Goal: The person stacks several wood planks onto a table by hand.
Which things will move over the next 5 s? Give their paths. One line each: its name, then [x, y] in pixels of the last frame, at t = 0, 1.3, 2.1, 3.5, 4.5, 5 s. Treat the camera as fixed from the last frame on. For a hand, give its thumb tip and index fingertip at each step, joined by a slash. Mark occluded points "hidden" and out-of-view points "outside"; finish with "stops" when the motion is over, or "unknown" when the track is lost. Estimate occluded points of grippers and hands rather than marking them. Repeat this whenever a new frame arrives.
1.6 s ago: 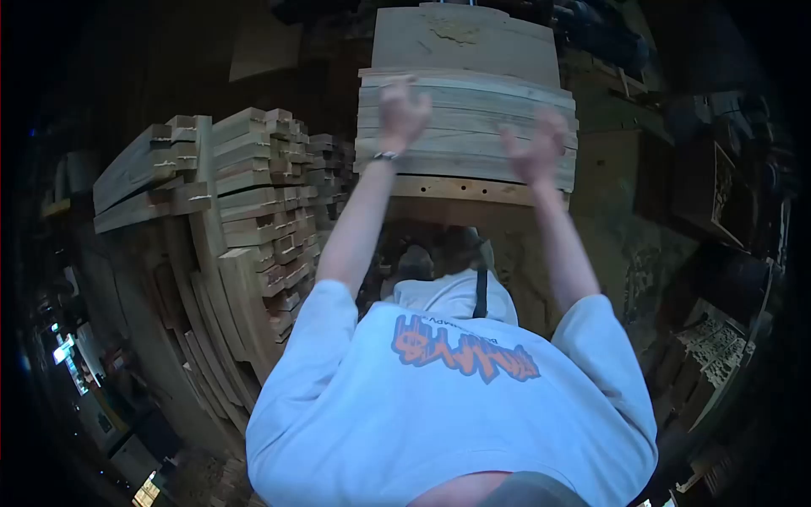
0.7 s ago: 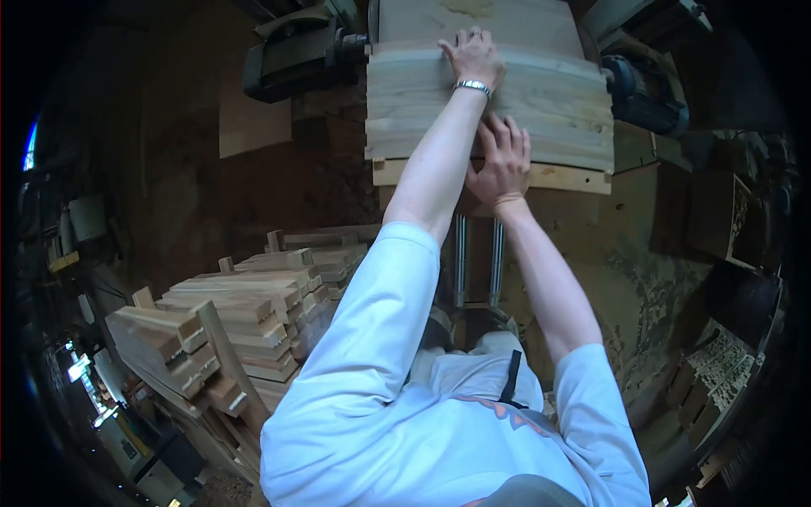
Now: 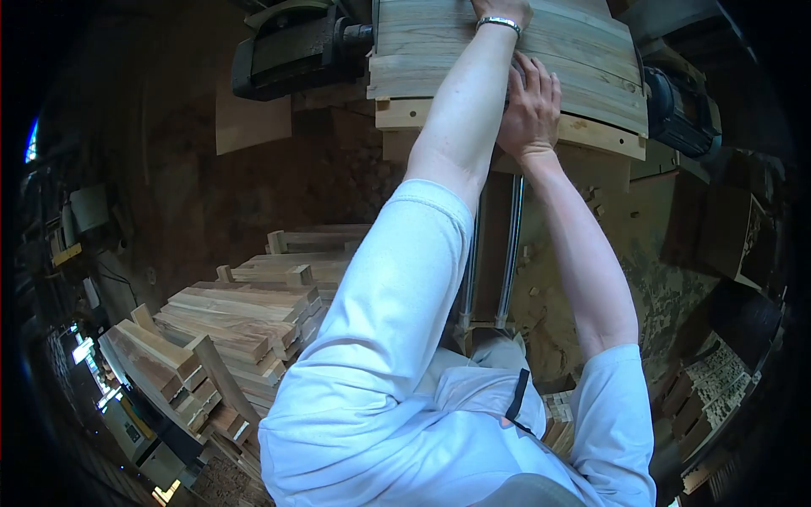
sliding saw table with wooden fence: [507, 25] [513, 165] [497, 231] stops
bundle of wood planks: [507, 28] [515, 224] [516, 281] [516, 498] [530, 440] [530, 440]
bundle of wood planks: [507, 84] [505, 288] [510, 358] [448, 496] [503, 443] [514, 442]
left hand: outside [527, 200]/[522, 169] [492, 309]/[554, 258] [527, 502]/[522, 497] [522, 438]/[533, 450] [534, 435]/[537, 440]
right hand: [484, 99]/[504, 62] [465, 314]/[506, 282] [506, 376]/[522, 347] [458, 497]/[442, 487] [512, 440]/[496, 440] [519, 452]/[503, 453]

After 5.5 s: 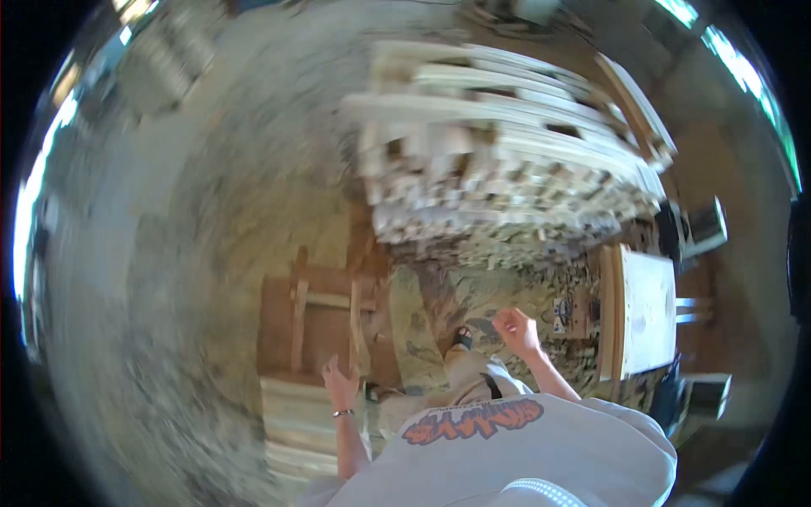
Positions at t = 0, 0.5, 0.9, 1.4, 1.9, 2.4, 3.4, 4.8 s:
curved wood plank: hidden hidden hidden hidden hidden [650, 119] [638, 131] [652, 320]
curved wood plank: hidden [652, 110] [652, 110] [643, 123] [644, 123] [558, 108] [534, 100] [674, 316]
left hand: [353, 365]/[336, 351] [578, 162]/[581, 142] [625, 94]/[644, 84] [634, 92]/[660, 115] [621, 107]/[650, 112] [555, 110]/[566, 80] [530, 115]/[544, 76] [674, 314]/[689, 325]
right hand: [493, 320]/[499, 309] [770, 244]/[781, 242] [744, 225]/[758, 231] [678, 164]/[692, 170] [658, 150]/[682, 149] [632, 132]/[655, 124] [635, 147]/[653, 137] [640, 330]/[656, 326]

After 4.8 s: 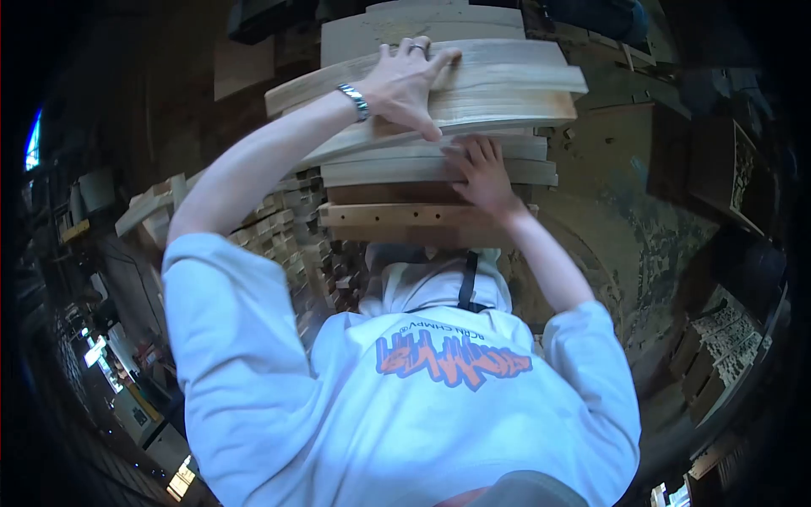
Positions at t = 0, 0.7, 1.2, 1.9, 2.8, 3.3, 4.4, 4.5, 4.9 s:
curved wood plank: [437, 171] [420, 172] [416, 189] [423, 191] stops
curved wood plank: [437, 148] [423, 145] [423, 145] [421, 161] [422, 168] stops
curved wood plank: [424, 108] [423, 100] [423, 100] [423, 100] [417, 129] [419, 142] stops
curved wood plank: [428, 82] [442, 79] [442, 79] [442, 79] [442, 79] [442, 79] [424, 101] [421, 110] [416, 120]
curved wood plank: [444, 56] [377, 65] stops
left hand: [425, 130]/[452, 50] [319, 171]/[321, 169] [316, 197]/[324, 192] [314, 170]/[316, 165] [306, 139]/[316, 131] [316, 161]/[320, 158] [312, 114]/[317, 111] [307, 119]/[315, 114] [309, 132]/[313, 125]
right hand: [455, 183]/[449, 149] [542, 172]/[541, 167] [542, 184]/[537, 180] [541, 168]/[544, 161] [540, 145]/[543, 129] [542, 132]/[541, 136] [542, 110]/[545, 109] stops

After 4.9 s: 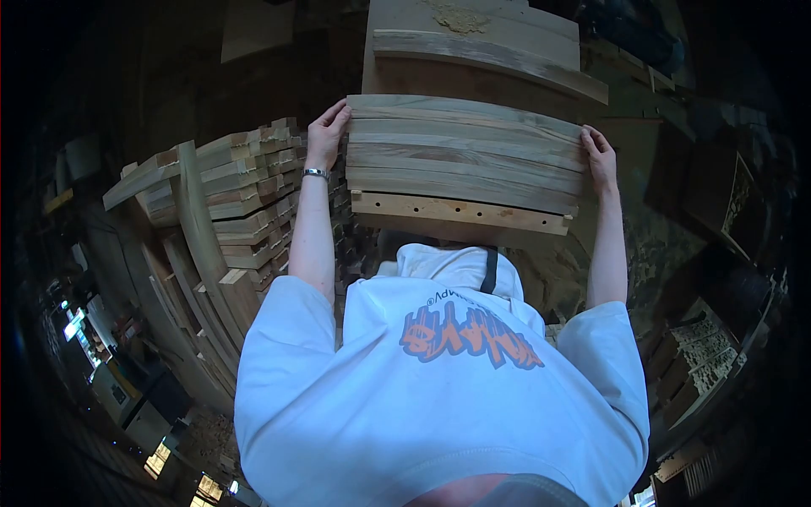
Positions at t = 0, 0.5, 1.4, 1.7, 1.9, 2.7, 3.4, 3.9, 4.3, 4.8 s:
sliding saw table with wooden fence: [471, 81] [471, 81] [471, 81] [471, 81] [471, 81] [471, 81] [471, 81] [471, 81] [469, 41] outside
curved wood plank: [461, 185] [461, 185] [461, 185] [461, 185] [461, 185] [461, 185] [462, 173] [459, 195] [464, 152] [471, 21]
curved wood plank: [464, 162] [464, 162] [464, 162] [464, 162] [464, 162] [464, 162] [465, 150] [460, 175] [466, 132] [472, 6]
curved wood plank: [465, 138] [465, 138] [465, 138] [465, 138] [465, 138] [471, 143] [462, 154] [462, 154] [466, 112] outside
curved wood plank: [466, 113] [468, 116] [468, 115] [468, 116] [468, 116] [474, 118] [464, 129] [464, 129] [466, 88] outside
curved wood plank: [489, 55] [489, 55] [489, 55] [489, 83] [487, 93] [472, 90] [472, 90] [472, 90] [470, 62] outside
left hand: [347, 107]/[350, 100] [348, 114]/[357, 112] [349, 94]/[352, 92] [352, 81]/[354, 66] [350, 82]/[353, 73] [347, 118]/[352, 114] [346, 159]/[350, 152] [450, 148]/[443, 125] [481, 62]/[468, 42] outside
right hand: [584, 129]/[582, 125] [584, 136]/[582, 137] [583, 126]/[579, 123] [587, 117]/[585, 104] [585, 111]/[581, 106] [580, 140]/[573, 137] [578, 171]/[574, 163] [450, 206]/[483, 174] [434, 154]/[456, 129] [443, 16]/outside

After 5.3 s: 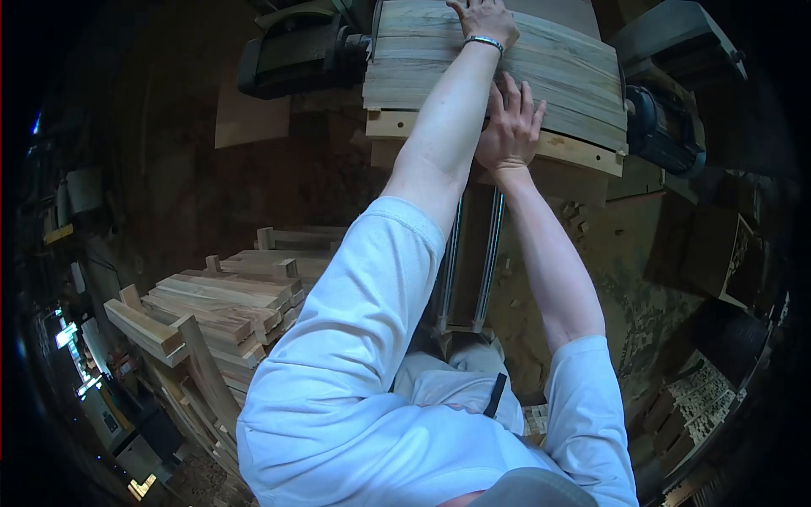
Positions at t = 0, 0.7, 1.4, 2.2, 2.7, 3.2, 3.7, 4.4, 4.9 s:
sliding saw table with wooden fence: [494, 25] outside [496, 162] [473, 219] stops
curved wood plank: [494, 106] [498, 67] [479, 301] [479, 356] [449, 338] [438, 460] [437, 498] [436, 460] [463, 435]
curved wood plank: [494, 84] [497, 47] [482, 279] [482, 336] hidden hidden hidden hidden hidden
curved wood plank: [494, 62] [497, 27] [486, 264] hidden hidden hidden hidden hidden hidden
curved wood plank: [494, 41] [496, 9] [491, 240] [490, 291] [461, 452] outside outside [460, 475] [473, 433]
curved wood plank: [494, 19] outside [495, 204] [492, 255] hidden hidden hidden hidden hidden
left hand: [503, 15]/outside outside [506, 207]/[503, 170] [466, 306]/[518, 243] [449, 483]/[461, 412] outside/[458, 504] outside [463, 478]/[464, 469] [471, 434]/[472, 425]

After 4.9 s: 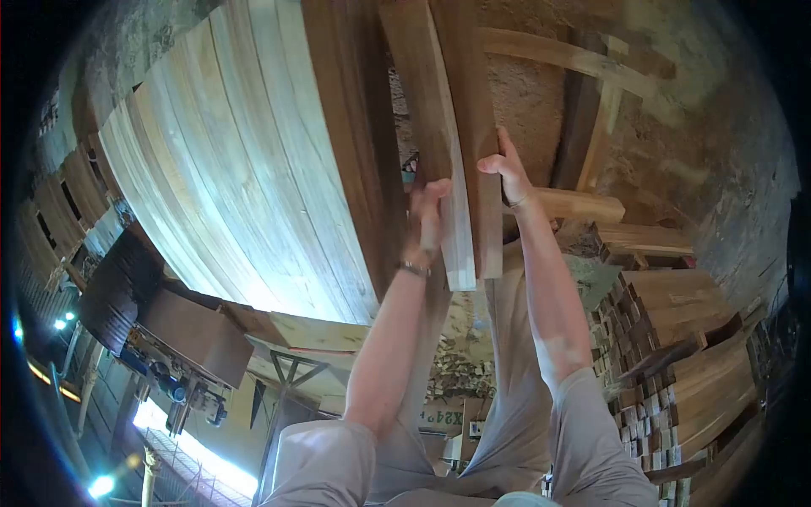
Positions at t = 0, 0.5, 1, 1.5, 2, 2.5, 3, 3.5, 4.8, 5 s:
curved wood plank: [475, 127] [456, 138] [422, 211] hidden hidden hidden hidden hidden hidden hidden
curved wood plank: [433, 139] [392, 139] hidden hidden hidden hidden hidden hidden hidden hidden
left hand: [448, 190]/[443, 162] [302, 211]/[251, 174] [311, 217]/[260, 169] outside/[575, 498] unknown
right hand: [481, 159]/[479, 132] [460, 192]/[461, 143] [407, 311]/[434, 255] outside outside outside outside outside outside outside

